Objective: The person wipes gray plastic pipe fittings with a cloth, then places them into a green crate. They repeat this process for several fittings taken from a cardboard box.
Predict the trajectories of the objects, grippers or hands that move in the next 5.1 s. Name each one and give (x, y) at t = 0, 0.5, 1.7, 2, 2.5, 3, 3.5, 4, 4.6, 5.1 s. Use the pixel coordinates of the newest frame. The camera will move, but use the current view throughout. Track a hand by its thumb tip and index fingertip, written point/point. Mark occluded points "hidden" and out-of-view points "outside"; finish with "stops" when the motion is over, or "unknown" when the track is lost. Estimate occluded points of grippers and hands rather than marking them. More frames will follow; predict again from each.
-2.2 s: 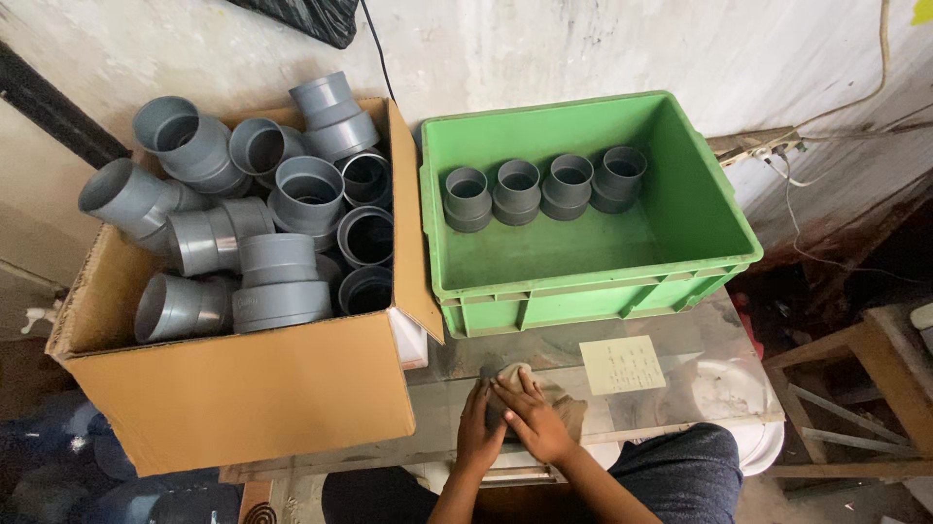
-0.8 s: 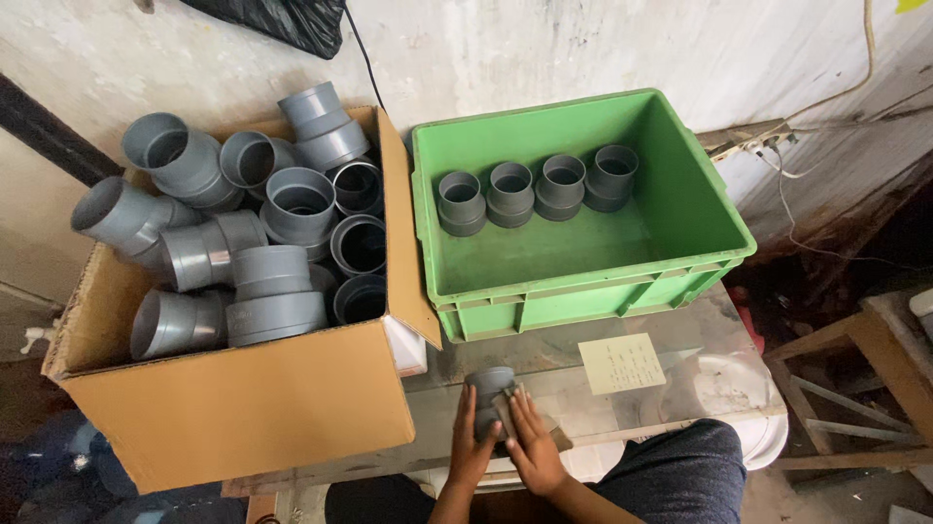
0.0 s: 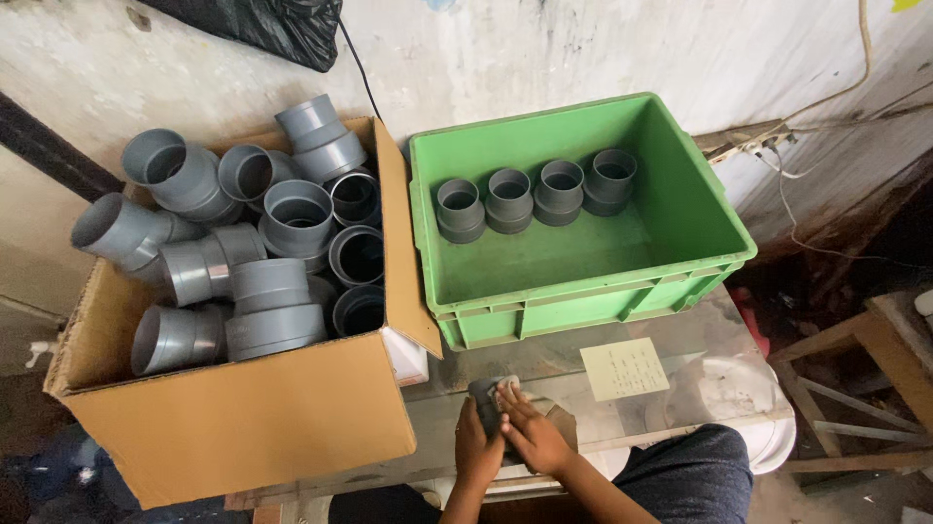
left hand: (503, 418)/(476, 395) (519, 417)/(503, 387) (508, 416)/(488, 387) (478, 416)/(462, 392) (493, 411)/(473, 386) (495, 415)/(474, 386) (499, 414)/(487, 389) (513, 419)/(481, 389) (512, 425)/(475, 392) (482, 411)/(481, 386)
right hand: (501, 426)/(494, 394) (502, 433)/(495, 401) (507, 438)/(504, 402) (512, 429)/(521, 394) (518, 429)/(531, 394) (522, 424)/(528, 394) (528, 416)/(525, 386) (528, 403)/(517, 400) (513, 419)/(517, 381) (520, 418)/(517, 390)

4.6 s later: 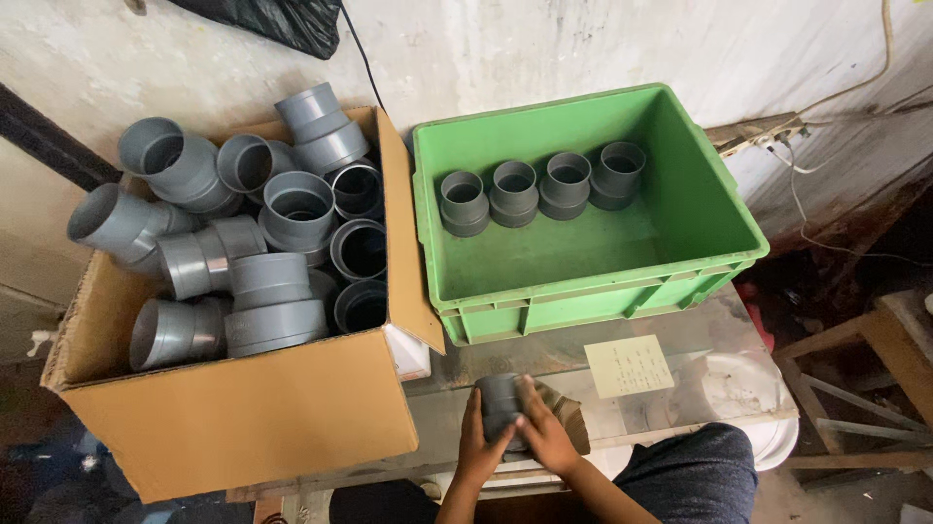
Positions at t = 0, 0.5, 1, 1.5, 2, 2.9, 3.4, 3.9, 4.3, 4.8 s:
brown wiping cloth: (560, 415) (556, 416) (553, 416) (551, 410) (551, 409) (540, 411) (540, 410) (551, 412) (550, 405) (549, 401)
left hand: (513, 423)/(476, 388) (483, 408)/(481, 382) (495, 415)/(471, 383) (487, 412)/(475, 384) (484, 406)/(467, 387) (488, 404)/(470, 388) (487, 406)/(472, 386) (492, 404)/(479, 382) (490, 407)/(476, 383) (496, 399)/(477, 382)
right hand: (515, 417)/(519, 379) (521, 416)/(519, 387) (508, 440)/(515, 397) (526, 416)/(524, 394) (515, 422)/(520, 394) (504, 407)/(505, 374) (499, 414)/(497, 379) (515, 426)/(503, 404) (499, 424)/(490, 404) (503, 427)/(495, 394)

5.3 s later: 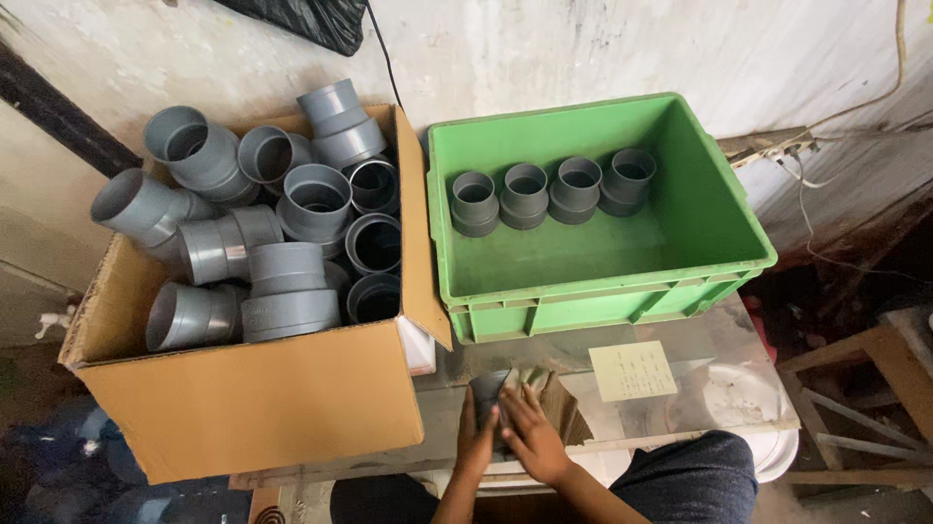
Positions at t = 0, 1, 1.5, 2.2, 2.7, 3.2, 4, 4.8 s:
left hand: (494, 407)/(469, 385) (487, 408)/(466, 383) (475, 409)/(470, 386) (490, 408)/(476, 380) (504, 415)/(480, 386) (498, 417)/(496, 382) (514, 416)/(493, 381) (503, 426)/(473, 386)
right hand: (503, 431)/(500, 396) (505, 437)/(512, 394) (519, 427)/(527, 394) (505, 439)/(502, 398) (508, 431)/(502, 397) (516, 434)/(514, 408) (524, 417)/(523, 384) (516, 422)/(505, 393)

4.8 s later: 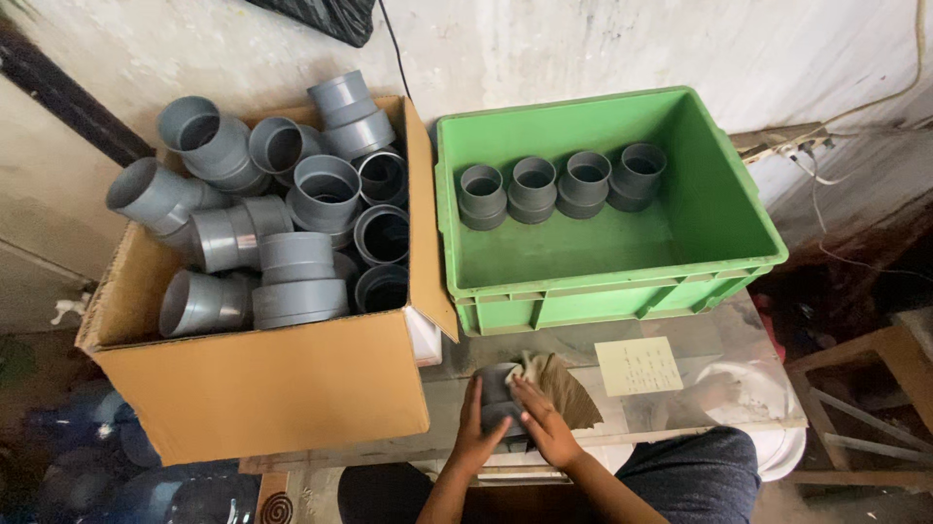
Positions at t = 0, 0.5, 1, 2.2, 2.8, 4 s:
brown wiping cloth: (555, 392) (560, 393) (560, 393) (568, 398) (566, 391) (540, 355)
left hand: (508, 417)/(478, 377) (521, 408)/(500, 377) (523, 414)/(493, 377) (505, 405)/(496, 375) (493, 406)/(472, 384) (529, 422)/(486, 377)
right hand: (521, 414)/(510, 385) (522, 421)/(515, 389) (531, 407)/(521, 378) (519, 430)/(519, 389) (524, 426)/(520, 388) (523, 396)/(525, 360)

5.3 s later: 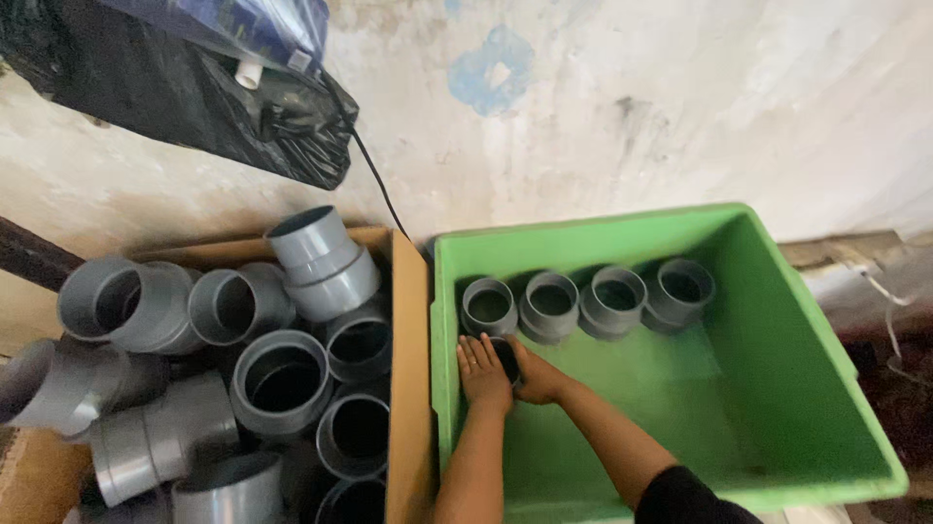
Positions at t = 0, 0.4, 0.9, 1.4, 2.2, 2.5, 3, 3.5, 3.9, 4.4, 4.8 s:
gray plastic pipe fitting: (501, 364) (502, 361) (501, 358) (505, 364) (493, 388) stops
gray plastic pipe fitting: (230, 495) (230, 495) (230, 495) (230, 495) (278, 499) (249, 484) (323, 476) outside outside outside outside
left hand: (494, 374)/(483, 337) (493, 366)/(483, 331) (496, 361)/(486, 332) (502, 376)/(501, 325) outside/(195, 511) outside/(146, 500) outside outside outside outside outside
right hand: (502, 393)/(498, 331) (514, 388)/(500, 327) (515, 385)/(496, 330) (512, 387)/(498, 317) outside/(182, 522) outside/(134, 509) outside outside outside outside outside

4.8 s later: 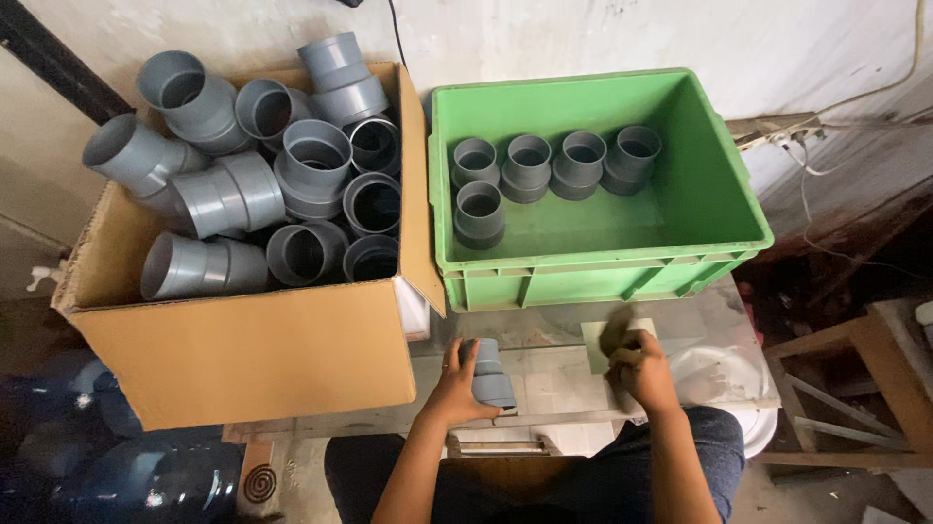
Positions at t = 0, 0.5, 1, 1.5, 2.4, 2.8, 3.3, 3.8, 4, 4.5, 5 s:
brown wiping cloth: (621, 354) (531, 366) (550, 364) (539, 381) (516, 410) (515, 393) (522, 393) (518, 393) (526, 395) (541, 389) (530, 386)
left hand: (501, 417)/(477, 342) (506, 405)/(485, 343) (506, 409)/(474, 347) (510, 406)/(480, 348) (501, 410)/(479, 347) (484, 384)/(459, 346) (477, 382)/(460, 352) (478, 375)/(459, 349) (480, 378)/(467, 347) (487, 380)/(475, 350) (471, 380)/(463, 354)
right hand: (616, 362)/(611, 364) (504, 398)/(497, 373) (558, 372)/(563, 355) (517, 405)/(508, 368) (494, 423)/(486, 385) (480, 442)/(477, 391) (510, 399)/(507, 371) (512, 391)/(507, 365) (484, 425)/(479, 384) (487, 405)/(482, 372) (490, 391)/(491, 359)

